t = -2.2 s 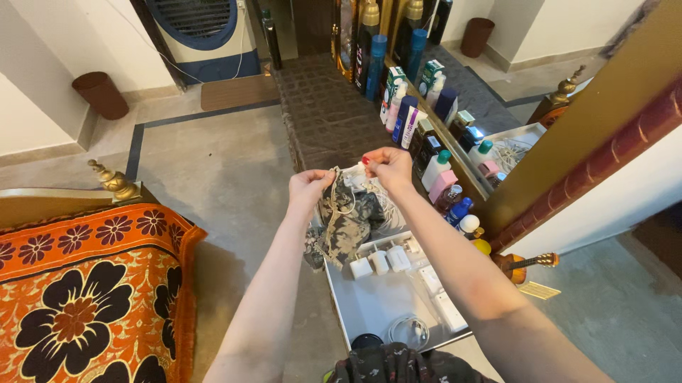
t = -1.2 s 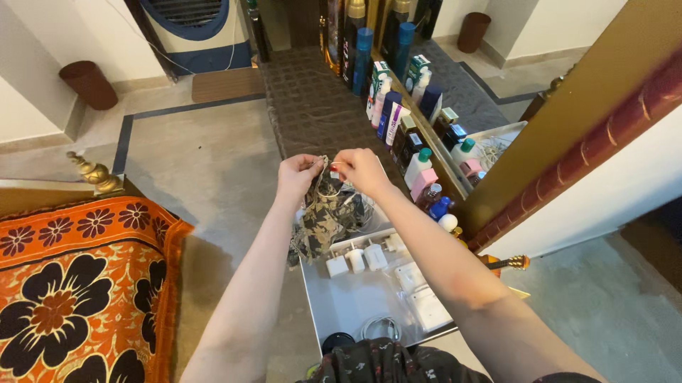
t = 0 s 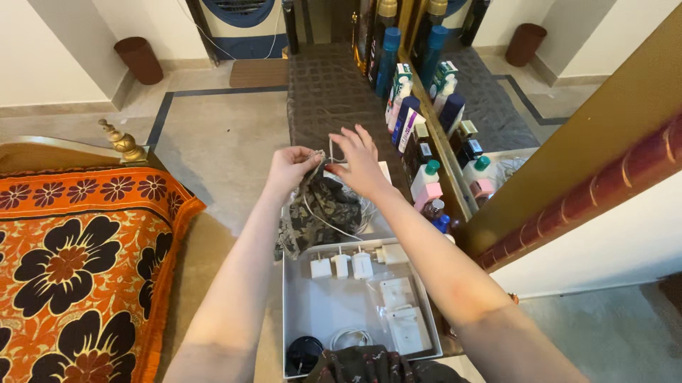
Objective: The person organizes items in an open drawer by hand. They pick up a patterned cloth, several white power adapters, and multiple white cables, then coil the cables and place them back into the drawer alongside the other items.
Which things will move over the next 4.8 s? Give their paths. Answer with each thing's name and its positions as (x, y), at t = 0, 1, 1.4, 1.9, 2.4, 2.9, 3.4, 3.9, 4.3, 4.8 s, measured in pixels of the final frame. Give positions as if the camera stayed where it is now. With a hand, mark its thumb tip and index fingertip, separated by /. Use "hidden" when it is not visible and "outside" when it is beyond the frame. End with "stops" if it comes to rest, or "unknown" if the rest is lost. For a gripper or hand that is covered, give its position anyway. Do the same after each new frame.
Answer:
dark floral patterned cloth: (318, 211) (309, 203) (304, 202) (312, 204) (309, 204) (304, 204) (305, 203) (312, 206) stops
white USB cable: (328, 163) (338, 142) (341, 134) (319, 152) (340, 137) (347, 122) (328, 142) (319, 149) (347, 131) (323, 146)
left hand: (319, 159)/(318, 157) (296, 151)/(296, 149) (293, 145)/(294, 148) (310, 151)/(311, 151) (302, 145)/(304, 146) (300, 145)/(302, 147) (297, 143)/(298, 147) (313, 147)/(314, 148) (309, 140)/(309, 141) (308, 141)/(310, 141)
right hand: (331, 169)/(333, 137) (370, 136)/(366, 138) (377, 151)/(376, 146) (327, 150)/(322, 151) (373, 132)/(367, 133) (372, 144)/(379, 138) (331, 168)/(350, 136) (328, 152)/(326, 154) (374, 127)/(367, 126) (331, 151)/(327, 134)

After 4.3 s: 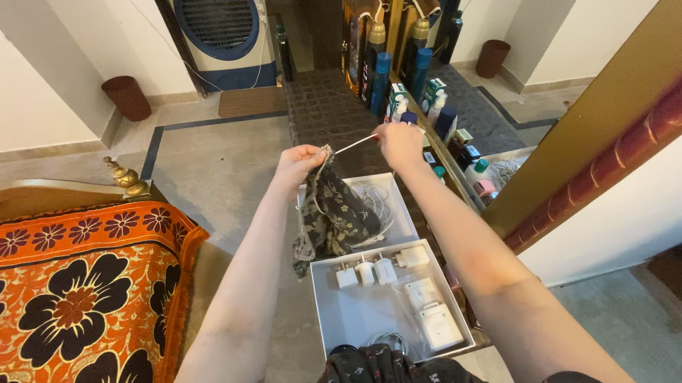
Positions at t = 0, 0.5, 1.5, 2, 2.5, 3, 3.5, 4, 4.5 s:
dark floral patterned cloth: (337, 213) (331, 212) (329, 214) (335, 211) (334, 214) (337, 216) (337, 214) (327, 214) (335, 229)
white USB cable: (357, 143) (338, 158) (359, 140) (340, 152) (348, 143) (347, 151) (341, 154) (360, 150) (364, 190)
left hand: (324, 153)/(324, 154) (322, 155)/(323, 155) (314, 152)/(317, 155) (327, 152)/(330, 152) (327, 153)/(329, 154) (332, 162)/(332, 157) (321, 158)/(321, 153) (313, 148)/(310, 134) (349, 156)/(360, 181)
right hand: (383, 136)/(376, 136) (346, 162)/(341, 147) (390, 134)/(391, 132) (343, 157)/(343, 152) (362, 138)/(360, 141) (346, 151)/(347, 151) (346, 152)/(347, 155) (362, 150)/(361, 153) (356, 173)/(358, 171)

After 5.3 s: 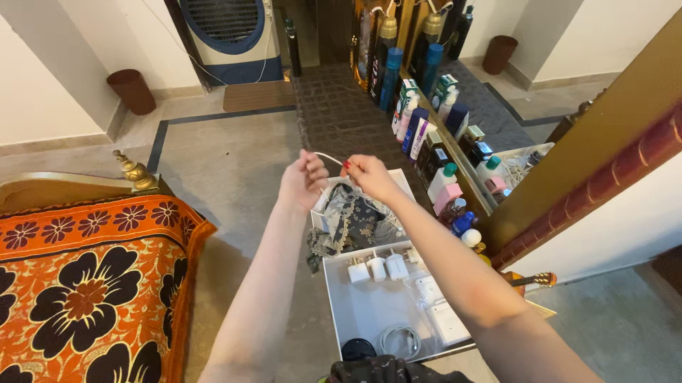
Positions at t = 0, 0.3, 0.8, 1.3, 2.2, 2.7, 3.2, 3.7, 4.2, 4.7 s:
white USB cable: (329, 159) (308, 174) (325, 194) (329, 201) (323, 148) (391, 191) (394, 200) (375, 185) (318, 170) (343, 212)
left hand: (303, 150)/(309, 159) (259, 144)/(270, 137) (319, 174)/(333, 179) (314, 165)/(324, 190) (344, 143)/(318, 116) (383, 173)/(384, 190) (378, 168)/(377, 193) (355, 167)/(364, 175) (338, 174)/(331, 149) (333, 178)/(325, 203)
right hand: (346, 168)/(343, 174) (342, 198)/(340, 187) (320, 190)/(322, 186) (334, 173)/(333, 179) (362, 197)/(354, 187) (395, 187)/(394, 182) (393, 170)/(392, 180) (395, 176)/(388, 174) (354, 212)/(353, 205) (344, 186)/(342, 191)

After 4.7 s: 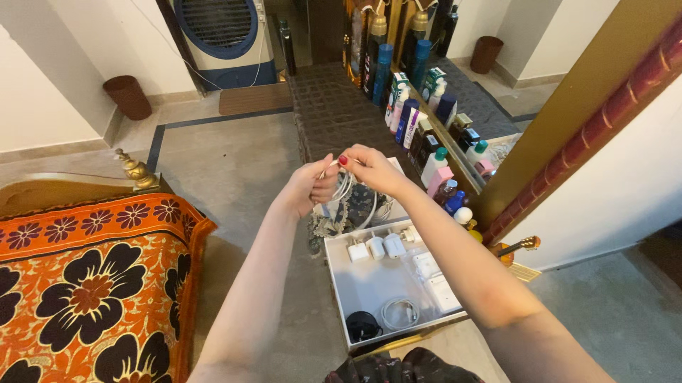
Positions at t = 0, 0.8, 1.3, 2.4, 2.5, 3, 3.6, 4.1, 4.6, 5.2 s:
white USB cable: (341, 185) (329, 195) (325, 184) (375, 179) (376, 179) (383, 181) (386, 174) (381, 177) (364, 180) (353, 184)
left hand: (330, 152)/(324, 176) (310, 158)/(305, 187) (308, 154)/(295, 177) (364, 157)/(362, 170) (367, 154)/(362, 169) (373, 162)/(382, 168) (379, 159)/(383, 156) (371, 165)/(372, 162) (353, 161)/(355, 170) (344, 165)/(351, 164)
right hand: (341, 161)/(339, 167) (327, 173)/(326, 177) (342, 175)/(337, 162) (369, 165)/(376, 157) (373, 160)/(378, 156) (387, 152)/(391, 152) (394, 161)/(382, 160) (393, 173)/(388, 157) (394, 162)/(392, 157) (361, 172)/(353, 166)

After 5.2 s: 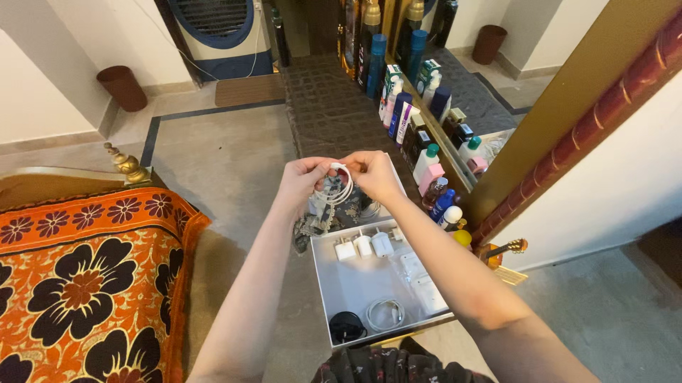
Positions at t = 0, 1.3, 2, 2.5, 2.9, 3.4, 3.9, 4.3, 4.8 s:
white USB cable: (337, 184) (306, 187) (313, 191) (313, 184) (317, 177) (328, 186) (323, 195) (324, 197) (320, 201)
left hand: (328, 165)/(336, 164) (291, 171)/(295, 162) (303, 185)/(300, 184) (299, 173)/(300, 162) (302, 172)/(298, 153) (320, 194)/(321, 178) (314, 202)/(308, 178) (320, 194)/(321, 186) (311, 178)/(325, 192)
right hand: (345, 173)/(338, 166) (315, 184)/(315, 169) (322, 183)/(315, 176) (324, 186)/(315, 174) (324, 181)/(324, 168) (339, 190)/(333, 179) (330, 202)/(328, 182) (329, 195)/(329, 189) (332, 179)/(333, 174)

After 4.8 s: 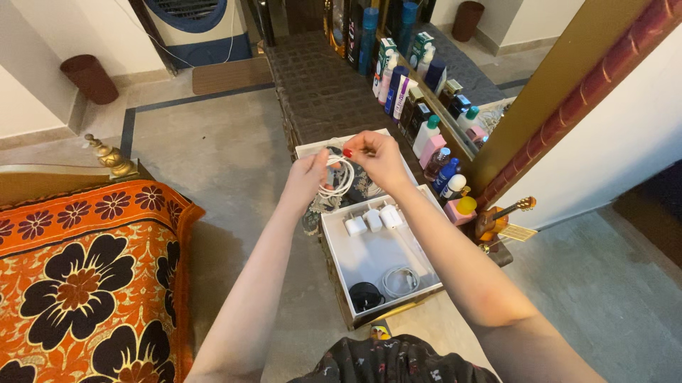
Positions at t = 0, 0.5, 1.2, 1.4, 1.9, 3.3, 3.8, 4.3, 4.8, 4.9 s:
white USB cable: (336, 176) (346, 168) (349, 174) (343, 161) (347, 161) (333, 157) (335, 165) (349, 171) stops
left hand: (325, 153)/(338, 167) (329, 149)/(343, 162) (334, 151)/(347, 160) (325, 143)/(340, 147) (330, 155)/(345, 161) (320, 145)/(330, 154) (320, 148)/(334, 161) (337, 152)/(341, 162) (343, 149)/(355, 166) (345, 149)/(354, 166)
right hand: (347, 153)/(348, 148) (350, 165)/(351, 148) (355, 147)/(353, 143) (359, 149)/(351, 146) (362, 146)/(357, 146) (342, 161)/(337, 148) (349, 169)/(344, 158) (347, 165)/(340, 132) (353, 145)/(355, 146) (355, 142)/(355, 144)

